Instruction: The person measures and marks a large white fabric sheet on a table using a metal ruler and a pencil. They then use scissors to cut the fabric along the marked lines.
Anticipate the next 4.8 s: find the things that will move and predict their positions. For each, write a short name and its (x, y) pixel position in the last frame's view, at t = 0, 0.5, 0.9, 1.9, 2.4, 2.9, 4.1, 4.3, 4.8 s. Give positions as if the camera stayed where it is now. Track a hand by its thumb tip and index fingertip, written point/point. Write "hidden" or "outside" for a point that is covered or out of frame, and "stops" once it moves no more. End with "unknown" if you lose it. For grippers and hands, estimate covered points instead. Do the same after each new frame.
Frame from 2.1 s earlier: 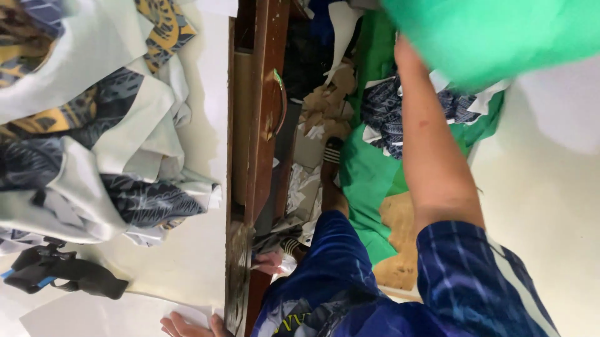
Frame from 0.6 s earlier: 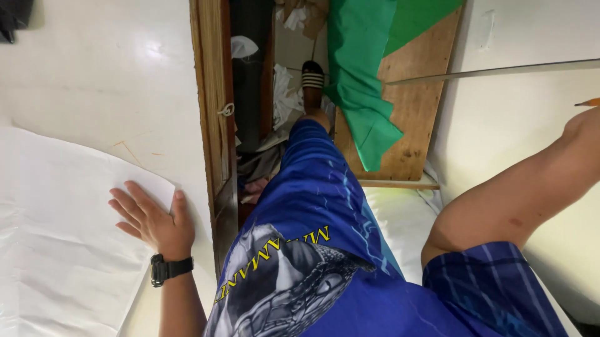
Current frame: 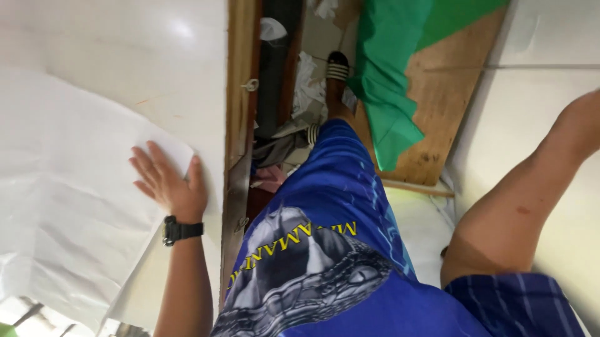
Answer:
large white sheet: (70, 192) (62, 246) (72, 288) (111, 251) (97, 272) (84, 253) (61, 259) (60, 260) (71, 257)
long metal ruler: hidden (518, 44) outside hidden hidden (49, 151) (92, 185) (97, 199) (90, 199)
yellow pencil: hidden (548, 30) outside hidden hidden (185, 130) (106, 181) (155, 191) (177, 191)
left hand: (199, 159)/(148, 143) (205, 204)/(167, 185) (153, 237)/(175, 234) (131, 230)/(113, 249) (142, 243)/(113, 254) (162, 210)/(133, 224) (136, 245)/(109, 245) (137, 248)/(109, 248) (110, 247)/(93, 255)

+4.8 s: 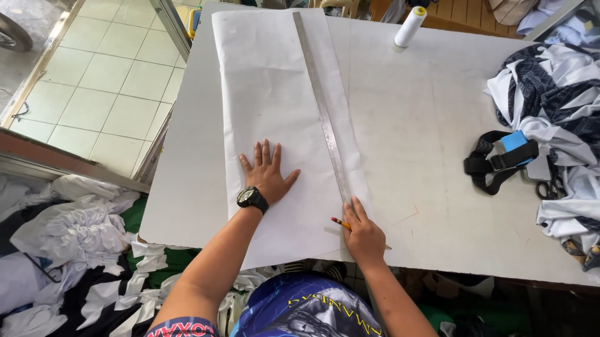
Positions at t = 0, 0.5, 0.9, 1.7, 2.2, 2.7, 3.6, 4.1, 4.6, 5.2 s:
large white sheet: (286, 136) (291, 136) (288, 127) (273, 109) (269, 90) (264, 87) (283, 103) (289, 106) (302, 107) (300, 129)
long metal ruler: (336, 159) (343, 150) (343, 144) (339, 121) (354, 118) (358, 111) (337, 117) (349, 120) (355, 131) (352, 139)
yellow pencil: (349, 227) (353, 210) (354, 203) (340, 203) (347, 215) (356, 212) (343, 186) (353, 174) (365, 192) (361, 196)
left hand: (300, 172)/(278, 146) (302, 170)/(280, 144) (300, 164)/(278, 140) (258, 111)/(246, 90) (255, 107)/(246, 92) (256, 106)/(247, 93) (259, 108)/(246, 93) (291, 111)/(271, 90) (354, 145)/(342, 120) (357, 167)/(343, 141)
right hand: (348, 221)/(346, 205) (352, 205)/(352, 188) (352, 197)/(350, 182) (343, 198)/(342, 181) (347, 213)/(350, 192) (356, 207)/(360, 192) (345, 181)/(344, 165) (352, 170)/(355, 152) (363, 189)/(366, 170) (361, 191)/(360, 173)

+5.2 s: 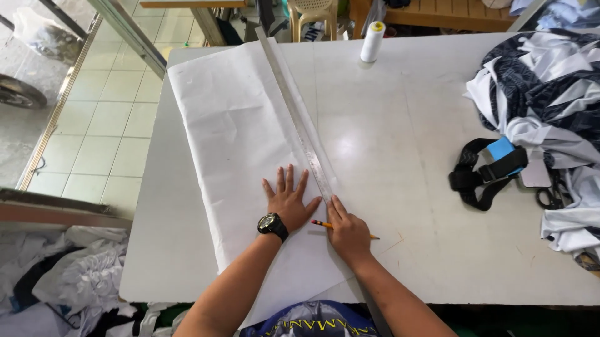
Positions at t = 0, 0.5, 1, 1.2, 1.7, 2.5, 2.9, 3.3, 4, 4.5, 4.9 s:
large white sheet: (258, 168) (259, 166) (259, 169) (257, 167) (259, 164) (250, 166) (246, 164) (242, 156) (226, 165) stops
long metal ruler: (317, 168) (316, 169) (319, 168) (320, 169) (322, 171) (314, 173) (311, 172) (302, 159) (286, 166) stops
yellow pencil: (333, 227) (336, 234) (351, 258) (352, 260) (351, 261) (357, 301) (348, 301) (335, 303) (318, 313) stops
left hand: (322, 199)/(306, 172) (326, 181)/(314, 153) (328, 183)/(316, 153) (327, 182)/(316, 153) (328, 183)/(317, 152) (317, 175)/(306, 144) (313, 174)/(303, 143) (302, 160)/(293, 132) (286, 166)/(277, 138) stops
right hand: (332, 223)/(329, 203) (336, 227)/(332, 210) (346, 249)/(346, 231) (347, 252)/(347, 235) (348, 252)/(346, 236) (353, 288)/(352, 274) (345, 288)/(344, 274) (333, 290)/(333, 275) (318, 300)/(317, 284) stops

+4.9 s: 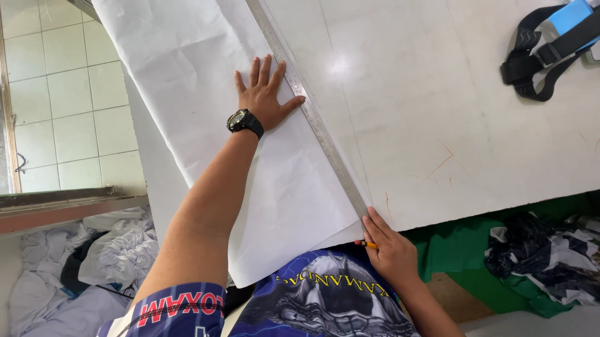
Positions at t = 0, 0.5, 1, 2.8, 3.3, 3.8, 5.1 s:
large white sheet: (230, 110) (228, 111) (234, 138) (294, 167) (280, 167) (287, 160) (299, 164)
long metal ruler: (302, 97) (301, 98) (302, 109) hidden hidden (418, 135) (441, 136)
yellow pencil: (371, 245) (372, 244) (407, 241) hidden hidden (583, 256) (592, 241)
left hand: (303, 97)/(283, 63) (302, 97)/(283, 62) (301, 107)/(273, 76) (395, 122)/(359, 100) (404, 95)/(370, 70) (411, 81)/(379, 60) (418, 82)/(387, 52)
right hand: (368, 233)/(363, 218) (368, 232)/(364, 217) (399, 231)/(392, 216) unknown

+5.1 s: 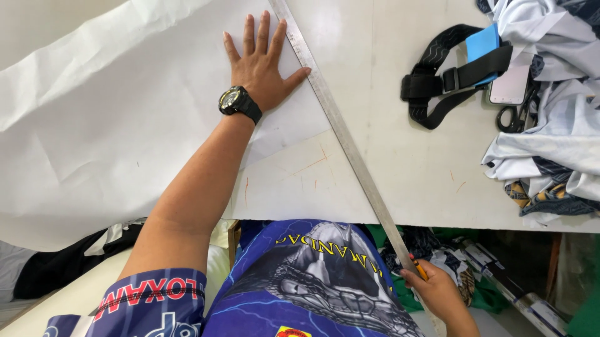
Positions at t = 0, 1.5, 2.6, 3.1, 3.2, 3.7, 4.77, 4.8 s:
large white sheet: (145, 122) (123, 120) (177, 43) (189, 66) (136, 95) (125, 127) (156, 102) (156, 102)
long metal ruler: (343, 136) (509, 88) outside (384, 208) (354, 171) (342, 129) (334, 135) (334, 135)
yellow pencil: (421, 271) hidden (435, 206) (467, 265) (468, 257) (402, 252) (393, 244) (393, 244)
left hand: (308, 69)/(283, 21) (305, 61)/(275, 15) (321, 131)/(301, 133) (233, 67)/(204, 79) (228, 28)/outside (279, 28)/(264, 4) (289, 26)/outside (289, 27)/outside
right hand: (403, 268)/(402, 273) (446, 237)/(438, 236) (416, 196)/(414, 191) (457, 266)/(444, 228) (453, 255)/(438, 228) (393, 247)/(394, 224) (388, 241)/(387, 217) (389, 242)/(387, 217)

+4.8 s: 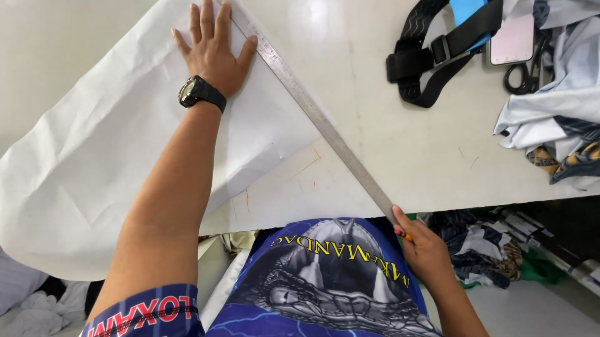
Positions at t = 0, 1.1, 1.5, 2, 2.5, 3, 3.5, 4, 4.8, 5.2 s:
large white sheet: (141, 140) (137, 152) (122, 151) (121, 175) (119, 158) (123, 167) (149, 152) (186, 145) (131, 131) (136, 126)
long metal ruler: (328, 132) (331, 130) (334, 124) (345, 93) (297, 108) (223, 130) (248, 100) (241, 78) (221, 58) (228, 68)
yellow pencil: (407, 236) (409, 234) (412, 232) (379, 213) (342, 193) (301, 171) (303, 121) (328, 117) (319, 105) (310, 107)
left hand: (253, 37)/(226, 4) (253, 37)/(225, 2) (252, 36)/outside (167, 84)/(122, 88) (167, 125)/(137, 110) (192, 147)/(150, 126) (232, 131)/(186, 111) (84, 57)/(47, 33) (61, 48)/(21, 20) (68, 29)/(33, 27)
right hand: (402, 234)/(396, 208) (402, 231)/(398, 208) (402, 228)/(401, 205) (416, 199)/(413, 179) unknown

